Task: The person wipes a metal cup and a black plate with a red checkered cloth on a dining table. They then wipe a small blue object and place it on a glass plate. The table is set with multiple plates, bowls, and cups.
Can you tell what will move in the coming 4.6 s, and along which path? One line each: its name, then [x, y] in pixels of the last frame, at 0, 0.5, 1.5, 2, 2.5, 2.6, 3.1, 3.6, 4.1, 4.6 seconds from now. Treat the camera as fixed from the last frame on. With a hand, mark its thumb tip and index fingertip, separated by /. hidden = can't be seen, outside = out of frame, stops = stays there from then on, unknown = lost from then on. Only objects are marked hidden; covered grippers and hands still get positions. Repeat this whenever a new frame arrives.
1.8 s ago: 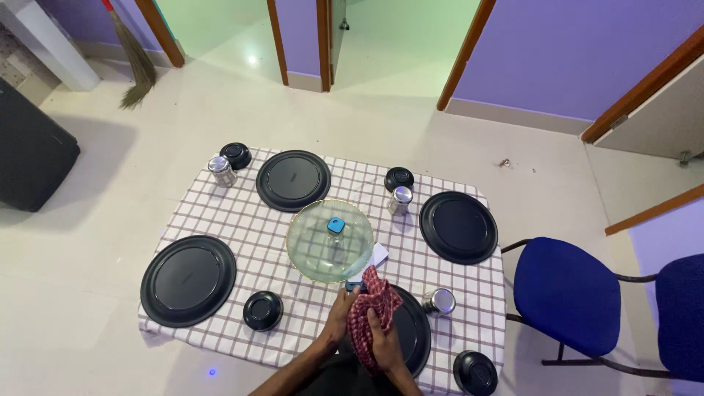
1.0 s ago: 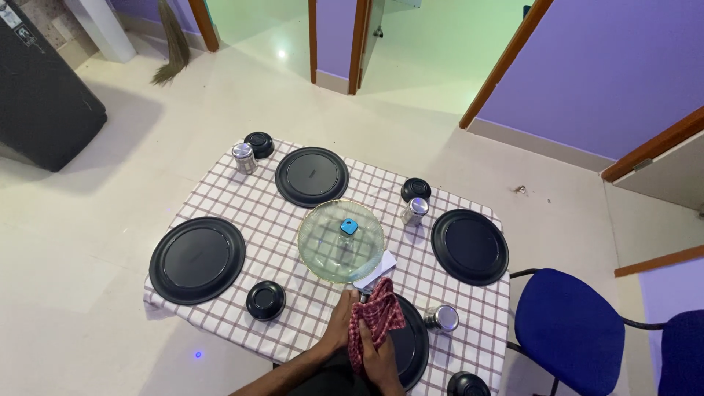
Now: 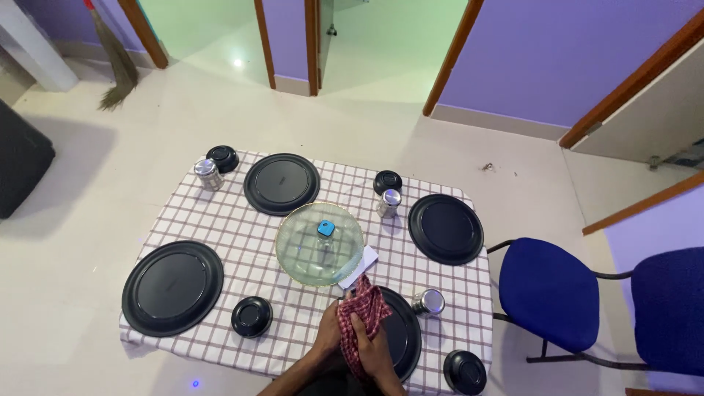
red checkered cloth: [363, 319] [371, 333] [363, 328] [385, 346] [356, 326] [354, 325] [403, 330] [381, 343] [382, 336] [371, 337]
glass shaker with blue lid: [350, 297] [352, 335] [364, 336] [369, 337] [349, 326] [344, 323] [324, 313] [367, 326] [366, 312] [370, 311]
left hand: [350, 304]/[358, 302] [360, 306]/[364, 310] [360, 318]/[359, 295] [382, 356]/[377, 313] [346, 361]/[351, 349] [345, 358]/[349, 353] [333, 304]/[340, 299] [364, 310]/[369, 298] [371, 319]/[357, 290] [372, 321]/[353, 282]
right hand: [356, 317]/[350, 312] [373, 317]/[356, 320] [366, 319]/[352, 320] [398, 322]/[380, 317] [350, 338]/[358, 335] [347, 336]/[358, 338] [422, 323]/[409, 310] [380, 314]/[361, 308] [384, 317]/[368, 312] [383, 312]/[359, 306]

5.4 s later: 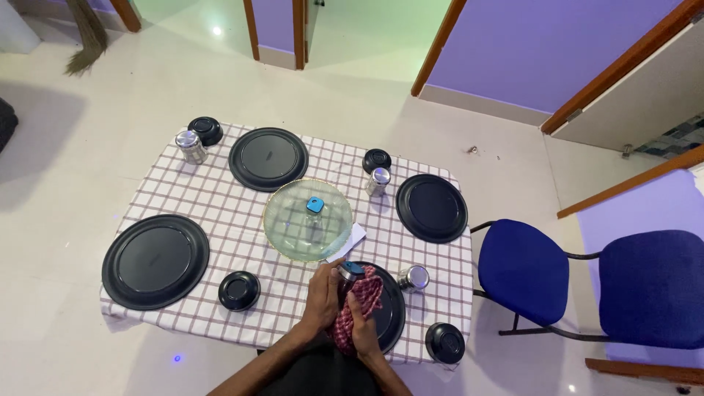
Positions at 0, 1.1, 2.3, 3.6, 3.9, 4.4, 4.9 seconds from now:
red checkered cloth: [359, 306] [354, 296] [381, 301] [369, 304] [336, 296] [373, 309] [370, 320]
glass shaker with blue lid: [350, 276] [347, 328] [332, 300] [316, 282] [321, 290] [330, 305] [334, 302]
left hand: [337, 270]/[343, 260] [351, 313]/[351, 295] [335, 314]/[338, 273] [302, 265]/[319, 267] [328, 279]/[340, 279] [327, 281]/[339, 295] [330, 283]/[339, 288]
right hand: [354, 296]/[342, 292] [354, 305]/[355, 305] [398, 297]/[387, 285] [386, 310]/[374, 295] [338, 313]/[353, 285] [372, 306]/[373, 300] [368, 318]/[364, 315]

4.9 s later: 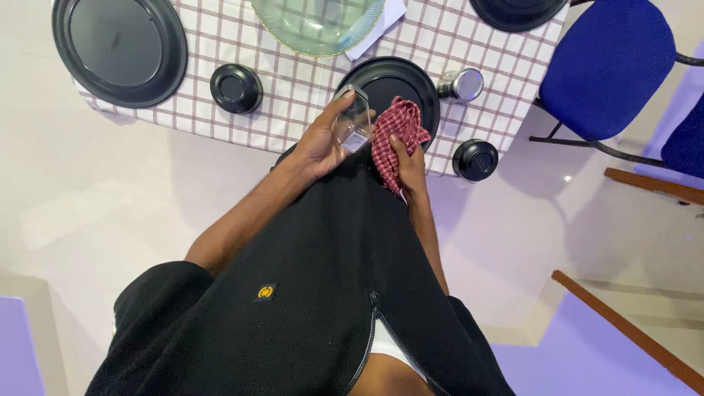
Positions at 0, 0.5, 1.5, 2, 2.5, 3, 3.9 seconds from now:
red checkered cloth: [397, 137] [402, 126] [381, 129] [336, 134] [406, 160] [418, 170] [413, 168]
glass shaker with blue lid: [352, 121] [355, 135] [349, 119] [379, 160] [369, 175] [371, 144] [377, 147]
left hand: [348, 96]/[360, 101] [359, 138]/[380, 107] [356, 126]/[359, 96] [384, 187]/[385, 137] [381, 193]/[388, 171] [388, 159]/[385, 122] [387, 160]/[381, 115]
right hand: [396, 136]/[391, 130] [406, 128]/[396, 118] [377, 144]/[381, 108] [372, 187]/[363, 123] [358, 209]/[361, 162] [354, 172]/[364, 150] [362, 166]/[382, 153]

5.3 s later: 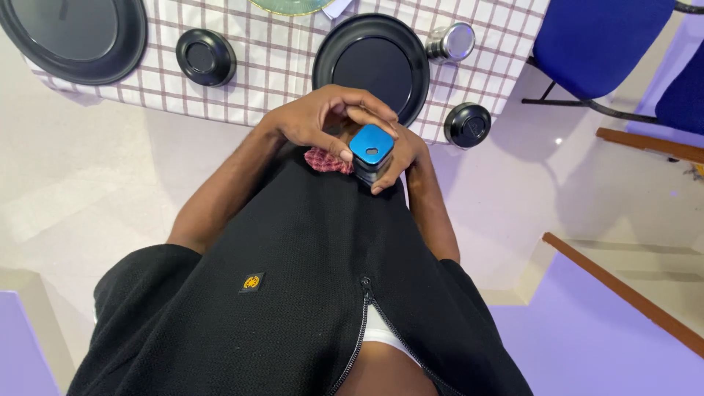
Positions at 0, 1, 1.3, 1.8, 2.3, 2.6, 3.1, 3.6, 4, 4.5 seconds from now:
red checkered cloth: [328, 161] [316, 147] [327, 143] [345, 137] [378, 94] [351, 111] [330, 115] [341, 117] [332, 128] hidden
glass shaker with blue lid: [372, 153] [357, 147] [359, 138] [371, 150] [355, 109] [375, 109] [364, 128] [361, 133] [351, 141] [359, 112]
left hand: [349, 161]/[388, 117] [336, 168]/[377, 135] [346, 163]/[385, 118] [364, 181]/[396, 130] [382, 127]/[354, 89] [378, 140]/[375, 86] [355, 149]/[374, 109] [354, 167]/[377, 112] [350, 171]/[390, 122] [370, 134]/[373, 94]
right hand: [375, 189]/[345, 118] [360, 180]/[334, 115] [361, 176]/[338, 122] [359, 172]/[350, 117] [347, 117]/[361, 94] [355, 135]/[368, 103] [347, 164]/[340, 99] [344, 153]/[349, 103] [348, 168]/[338, 105] [342, 139]/[350, 101]

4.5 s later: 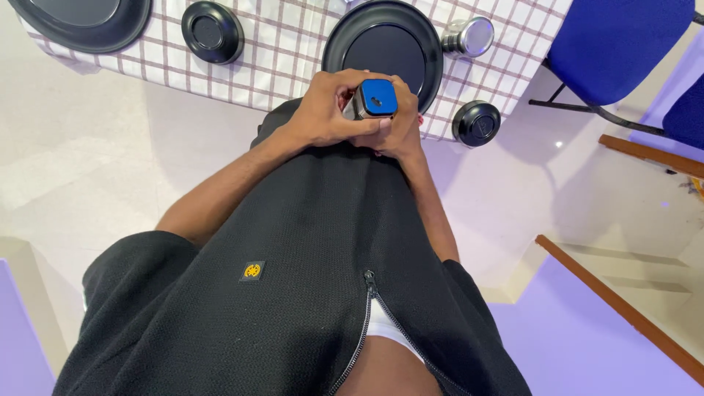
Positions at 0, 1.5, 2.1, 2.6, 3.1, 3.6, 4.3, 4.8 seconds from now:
red checkered cloth: hidden [385, 125] [386, 119] [387, 117] [387, 118] [388, 112] [391, 116] [395, 113]
glass shaker with blue lid: [372, 103] [326, 44] outside outside outside outside outside outside
glass shaker with blue lid: hidden hidden hidden outside outside outside outside [311, 95]
left hand: [382, 127]/[388, 85] [346, 55]/[321, 20] outside outside outside outside outside [306, 61]/[320, 67]
right hand: [351, 130]/[362, 91] [385, 106]/[386, 109] [391, 93]/[393, 104] [392, 93]/[391, 103] [394, 92]/[392, 103] [394, 88]/[393, 99] [395, 87]/[391, 102] [399, 84]/[386, 90]

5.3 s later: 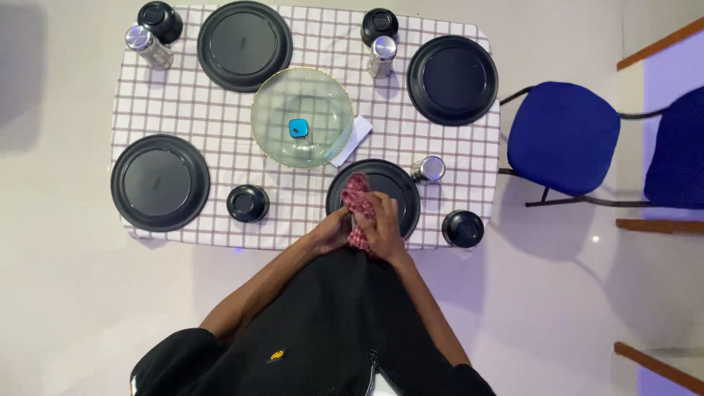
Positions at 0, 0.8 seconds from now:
red checkered cloth: [359, 207] [383, 226]
glass shaker with blue lid: [336, 233] [371, 234]
left hand: [352, 203]/[369, 208] [375, 253]/[369, 214]
right hand: [367, 212]/[370, 198] [382, 208]/[372, 204]

